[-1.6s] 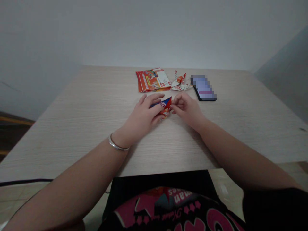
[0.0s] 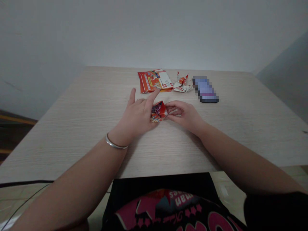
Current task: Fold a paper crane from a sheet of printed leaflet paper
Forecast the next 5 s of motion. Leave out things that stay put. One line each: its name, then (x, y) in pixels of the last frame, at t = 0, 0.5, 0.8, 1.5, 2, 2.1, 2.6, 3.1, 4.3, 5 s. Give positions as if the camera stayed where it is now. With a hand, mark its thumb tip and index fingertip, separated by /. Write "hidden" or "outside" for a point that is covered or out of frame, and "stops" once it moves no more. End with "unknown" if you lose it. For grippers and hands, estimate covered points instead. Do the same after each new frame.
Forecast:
colorful printed leaflet sheet, partly folded: (159, 112) (161, 108) (161, 106) (157, 111) (161, 106) (162, 105) (163, 109) (164, 111) (166, 110) (167, 108)
left hand: (162, 119)/(159, 90) (163, 116)/(157, 89) (165, 116)/(156, 91) (163, 113)/(163, 105) (161, 107)/(162, 103) (160, 106)/(161, 102) (159, 110)/(162, 108) (160, 113)/(163, 111) (164, 112)/(168, 111) (162, 110)/(162, 109)
right hand: (163, 119)/(161, 109) (164, 116)/(162, 107) (166, 114)/(162, 109) (165, 113)/(161, 109) (168, 108)/(167, 105) (169, 107)/(169, 105) (165, 109)/(164, 109) (165, 112)/(164, 113) (169, 112)/(168, 114) (171, 111)/(171, 111)

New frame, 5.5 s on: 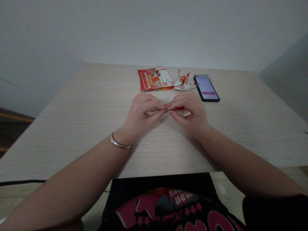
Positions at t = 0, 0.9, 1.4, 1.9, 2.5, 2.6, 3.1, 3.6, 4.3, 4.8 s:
colorful printed leaflet sheet, partly folded: (167, 108) (167, 108) (167, 107) (168, 106) (167, 104) (167, 103) (166, 101) (167, 101) (172, 97) (170, 95)
left hand: (168, 110)/(164, 113) (165, 109)/(164, 112) (165, 109)/(164, 111) (165, 108)/(165, 110) (167, 108)/(164, 112) (166, 109)/(163, 112) (161, 105)/(159, 109) (162, 107)/(160, 111) (157, 99)/(158, 99) (161, 108)/(161, 109)
right hand: (169, 110)/(169, 112) (169, 108)/(169, 110) (171, 107)/(171, 110) (171, 108)/(170, 110) (172, 108)/(171, 108) (172, 109)/(172, 109) (174, 107)/(172, 106) (172, 107)/(171, 107) (177, 100)/(183, 85) (181, 93)/(181, 91)

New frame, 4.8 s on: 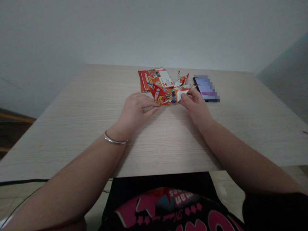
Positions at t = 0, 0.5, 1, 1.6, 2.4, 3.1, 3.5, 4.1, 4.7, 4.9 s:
colorful printed leaflet sheet, partly folded: (168, 96) (163, 102) (162, 106) (160, 108) (158, 108) (160, 110) (162, 109) stops
left hand: (159, 108)/(159, 109) (157, 109)/(154, 100) (160, 116)/(158, 120) (158, 125)/(167, 117) (159, 127)/(164, 121) (161, 129)/(166, 123) (161, 125)/(165, 124) (163, 127)/(167, 125) (161, 123)/(161, 109) (163, 124)/(166, 121)
right hand: (179, 94)/(179, 91) (176, 101)/(177, 99) (175, 112)/(170, 108) (177, 119)/(169, 121) (168, 116)/(171, 120) (169, 108)/(171, 102) (169, 104)/(169, 98) (166, 104)/(169, 98) (167, 104)/(166, 100) (166, 103)/(165, 102)

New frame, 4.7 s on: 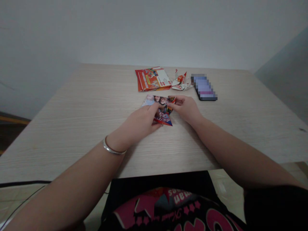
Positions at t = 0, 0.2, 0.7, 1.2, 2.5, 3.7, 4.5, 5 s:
colorful printed leaflet sheet, partly folded: (161, 109) (161, 109) (162, 110) (161, 113) (159, 111) (155, 110) (159, 104) (159, 105)
left hand: (160, 123)/(160, 109) (162, 124)/(165, 121) (162, 125)/(164, 113) (163, 122)/(165, 90) (162, 117)/(164, 85) (167, 121)/(161, 90) (159, 107)/(160, 104) (161, 108)/(159, 97)
right hand: (166, 105)/(165, 100) (165, 103)/(163, 102) (165, 106)/(169, 104) (162, 113)/(167, 108) (162, 114)/(164, 111) (163, 112)/(161, 110) (169, 104)/(165, 104) (166, 106)/(166, 107)

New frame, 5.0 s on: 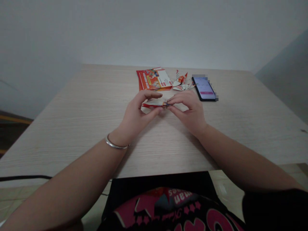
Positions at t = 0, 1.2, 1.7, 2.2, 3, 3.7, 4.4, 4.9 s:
colorful printed leaflet sheet, partly folded: (159, 105) (163, 104) (163, 104) (163, 103) (164, 102) (165, 102) (163, 96) (169, 97)
left hand: (162, 108)/(159, 97) (161, 107)/(160, 109) (161, 109)/(159, 112) (162, 110)/(159, 113) (162, 110)/(160, 113) (162, 109)/(157, 112) (157, 103)/(156, 105) (158, 108)/(161, 106)
right hand: (166, 106)/(166, 107) (167, 107)/(165, 109) (166, 109)/(165, 112) (166, 110)/(165, 112) (167, 109)/(166, 112) (173, 108)/(170, 108) (173, 100)/(175, 91) (175, 97)/(175, 92)

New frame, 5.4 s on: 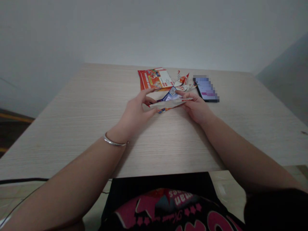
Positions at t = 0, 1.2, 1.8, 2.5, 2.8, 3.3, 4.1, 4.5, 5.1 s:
colorful printed leaflet sheet, partly folded: (169, 101) (163, 104) (162, 103) (164, 102) (164, 112) (162, 111) (158, 107) (160, 107) (160, 105)
left hand: (156, 109)/(155, 91) (163, 123)/(168, 114) (166, 123)/(167, 116) (163, 120)/(166, 93) (171, 123)/(169, 88) (168, 123)/(167, 91) (162, 111)/(159, 82) (165, 111)/(163, 101) (165, 110)/(162, 102)
right hand: (177, 101)/(182, 102) (171, 109)/(171, 95) (171, 104)/(173, 99) (170, 102)/(174, 89) (166, 110)/(168, 105) (164, 115)/(169, 107) (162, 113)/(159, 107) (164, 110)/(162, 107) (167, 108)/(164, 105)

